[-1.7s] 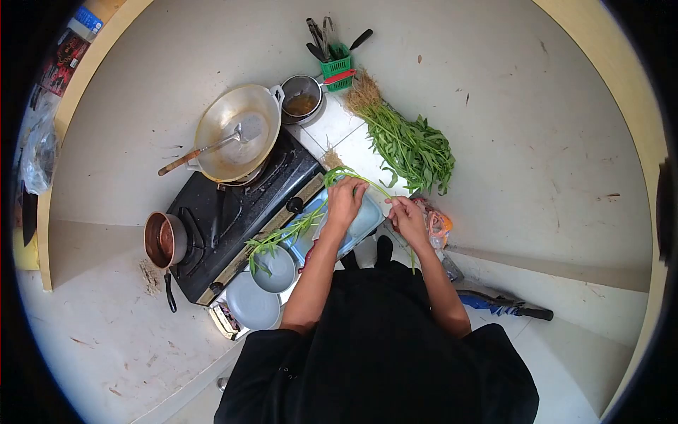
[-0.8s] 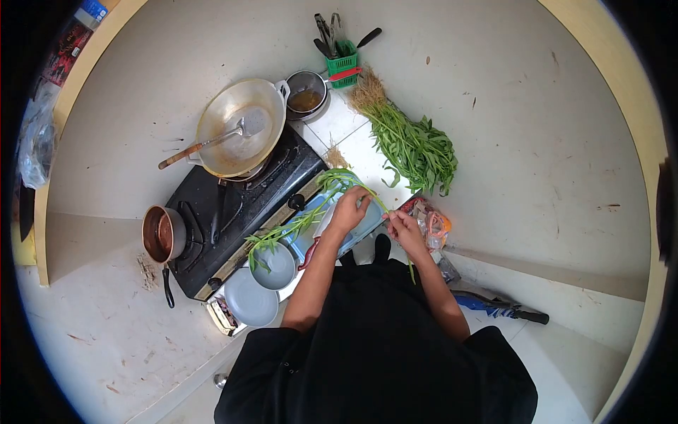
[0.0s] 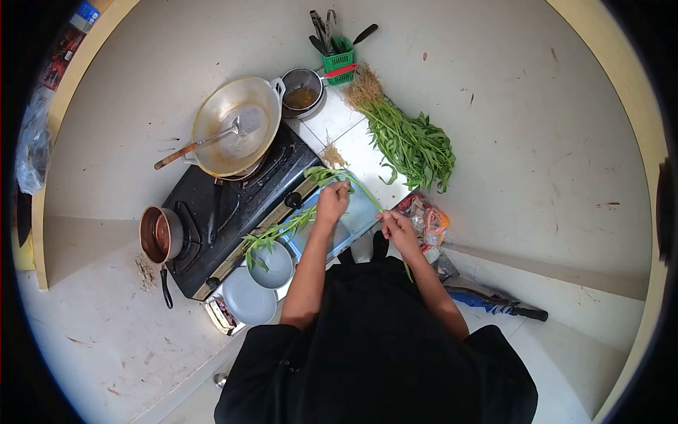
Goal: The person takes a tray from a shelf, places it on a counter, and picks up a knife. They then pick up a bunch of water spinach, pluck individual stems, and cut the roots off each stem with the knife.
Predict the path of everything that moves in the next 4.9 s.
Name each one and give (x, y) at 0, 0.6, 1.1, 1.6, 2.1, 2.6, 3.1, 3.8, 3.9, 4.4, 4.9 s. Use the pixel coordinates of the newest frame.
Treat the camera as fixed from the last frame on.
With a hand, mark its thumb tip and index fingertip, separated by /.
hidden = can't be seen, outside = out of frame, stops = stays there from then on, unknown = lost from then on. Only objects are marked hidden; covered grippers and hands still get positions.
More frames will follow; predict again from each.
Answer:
long water spinach stem: (374, 200) (382, 191) (378, 197) (374, 199) (366, 204) (395, 195) (374, 203) (370, 207) (372, 207) (387, 200) (373, 202)
left hand: (346, 183)/(348, 180) (351, 178)/(346, 168) (348, 175)/(347, 161) (341, 180)/(341, 174) (325, 177)/(324, 175) (339, 177)/(336, 168) (356, 190)/(357, 178) (348, 189)/(346, 184) (332, 183)/(330, 180) (330, 174)/(330, 169) (326, 169)/(333, 166)
right hand: (384, 212)/(375, 217) (396, 206)/(385, 213) (393, 210)/(382, 217) (393, 214)/(382, 219) (382, 218)/(374, 224) (408, 208)/(396, 213) (390, 216)/(379, 222) (385, 217)/(376, 226) (387, 218)/(379, 228) (400, 216)/(391, 222) (391, 222)/(385, 225)

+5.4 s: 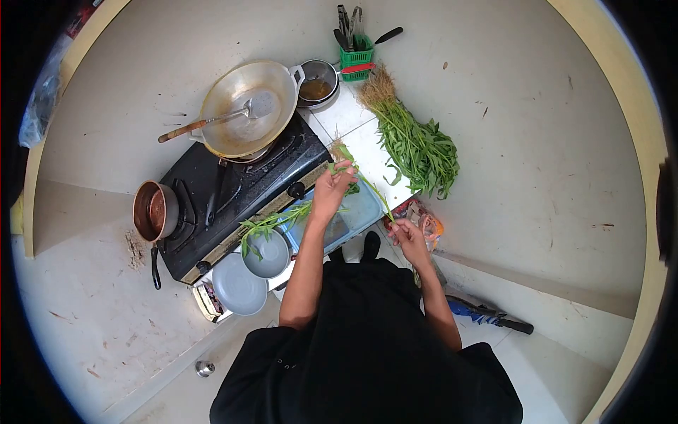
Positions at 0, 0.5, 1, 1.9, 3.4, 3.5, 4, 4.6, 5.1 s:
long water spinach stem: (381, 199) (387, 203) (378, 207) (405, 211) (398, 208) (395, 210) (383, 211) (403, 202) (402, 198)
left hand: (351, 168)/(352, 162) (355, 179)/(353, 177) (345, 178)/(343, 176) (344, 173)/(343, 167) (353, 194)/(352, 192) (353, 193)/(350, 191) (348, 181)/(348, 182) (341, 173)/(342, 166) (355, 184)/(362, 194)
right hand: (394, 224)/(389, 223) (396, 216)/(388, 219) (390, 220)/(385, 224) (411, 222)/(402, 221) (412, 214)/(404, 216) (410, 216)/(404, 218) (395, 221)/(391, 220) (412, 211)/(401, 213) (415, 208)/(402, 213)

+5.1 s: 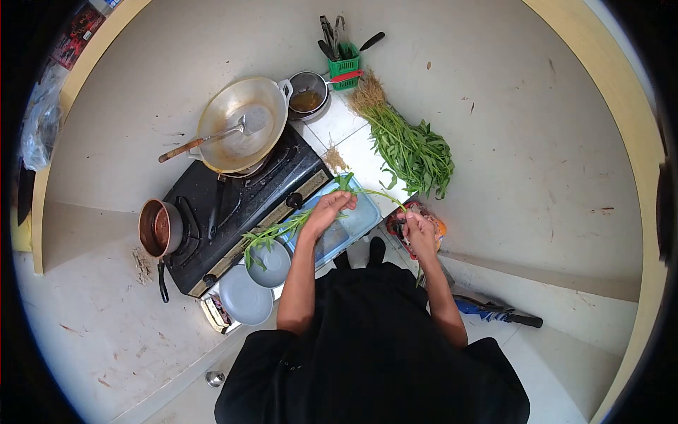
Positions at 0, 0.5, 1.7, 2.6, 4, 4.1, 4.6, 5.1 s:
long water spinach stem: (395, 200) (392, 209) (360, 215) (284, 212) (273, 223) (273, 223) hidden hidden
leafy water spinach stem: (280, 229) (280, 229) (280, 229) (280, 229) (280, 229) (279, 229) (298, 218) (341, 197)
left hand: (348, 191)/(356, 199) (353, 198)/(355, 200) (335, 199)/(335, 186) (251, 238)/(249, 240) (248, 245)/(245, 244) (246, 245)/(244, 244) (252, 244)/(247, 241) (304, 226)/(301, 217)
right hand: (409, 209)/(397, 216) (406, 215)/(394, 221) (374, 216)/(373, 213) (309, 201)/(304, 190) (312, 211)/(309, 207) (310, 212)/(308, 210) (339, 222)/(337, 223) (351, 215)/(349, 215)

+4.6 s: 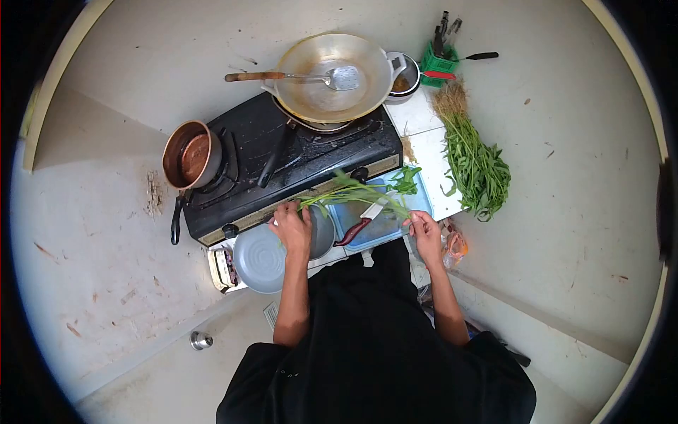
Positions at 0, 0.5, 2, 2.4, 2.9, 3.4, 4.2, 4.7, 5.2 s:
leafy water spinach stem: (367, 195) (419, 188) (438, 185) (430, 187) (427, 188) (434, 186) (433, 183) (431, 186) (437, 186)
left hand: (303, 206)/(297, 201) (380, 206)/(379, 196) (441, 199)/(438, 202) (431, 204)/(424, 203) (405, 187)/(399, 192) (417, 189)/(412, 173) (428, 202)/(426, 195) (429, 204)/(428, 193) (404, 184)/(403, 180)
right hand: (411, 214)/(406, 213) (426, 211)/(420, 209) (442, 205)/(439, 203) (437, 209)/(434, 207) (434, 206)/(430, 204) (441, 203)/(435, 200) (435, 201)/(432, 197) (433, 205)/(433, 199) (440, 206)/(440, 200)

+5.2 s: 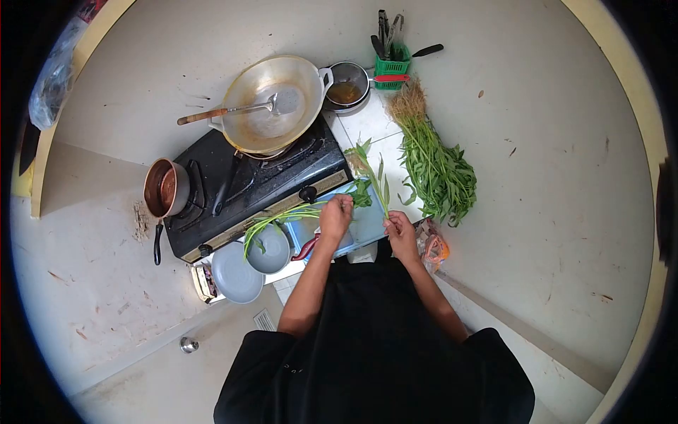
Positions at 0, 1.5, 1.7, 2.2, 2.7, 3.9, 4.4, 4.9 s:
leafy water spinach stem: (381, 199) (389, 204) (392, 202) (383, 202) (388, 207) (379, 208) (389, 211) (385, 210)
left hand: (348, 200)/(347, 196) (384, 218)/(384, 213) (380, 215)/(380, 211) (376, 213)/(376, 208) (357, 192)/(357, 183) (371, 203)/(364, 205) (358, 198)/(353, 204) (371, 204)/(369, 187)
right hand: (385, 220)/(386, 213) (391, 217)/(384, 218) (393, 215)/(385, 219) (386, 215)/(383, 221) (396, 219)/(385, 223) (388, 217)/(379, 225) (395, 227)/(389, 227) (390, 223)/(385, 223)

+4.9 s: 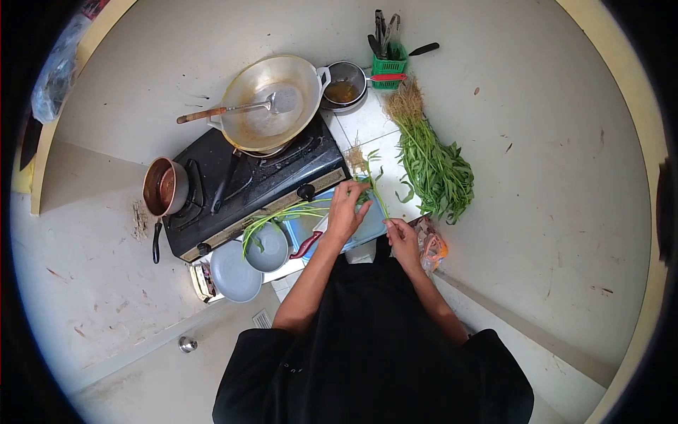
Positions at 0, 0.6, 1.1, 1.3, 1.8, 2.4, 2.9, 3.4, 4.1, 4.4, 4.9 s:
left hand: (368, 201)/(367, 184) (362, 197)/(363, 193) (346, 183)/(347, 180) (360, 192)/(358, 179) (367, 200)/(367, 191) (370, 203)/(370, 199) (345, 183)/(346, 180) (369, 198)/(370, 186) (367, 201)/(368, 196) (367, 202)/(367, 198) (351, 187)/(350, 179)

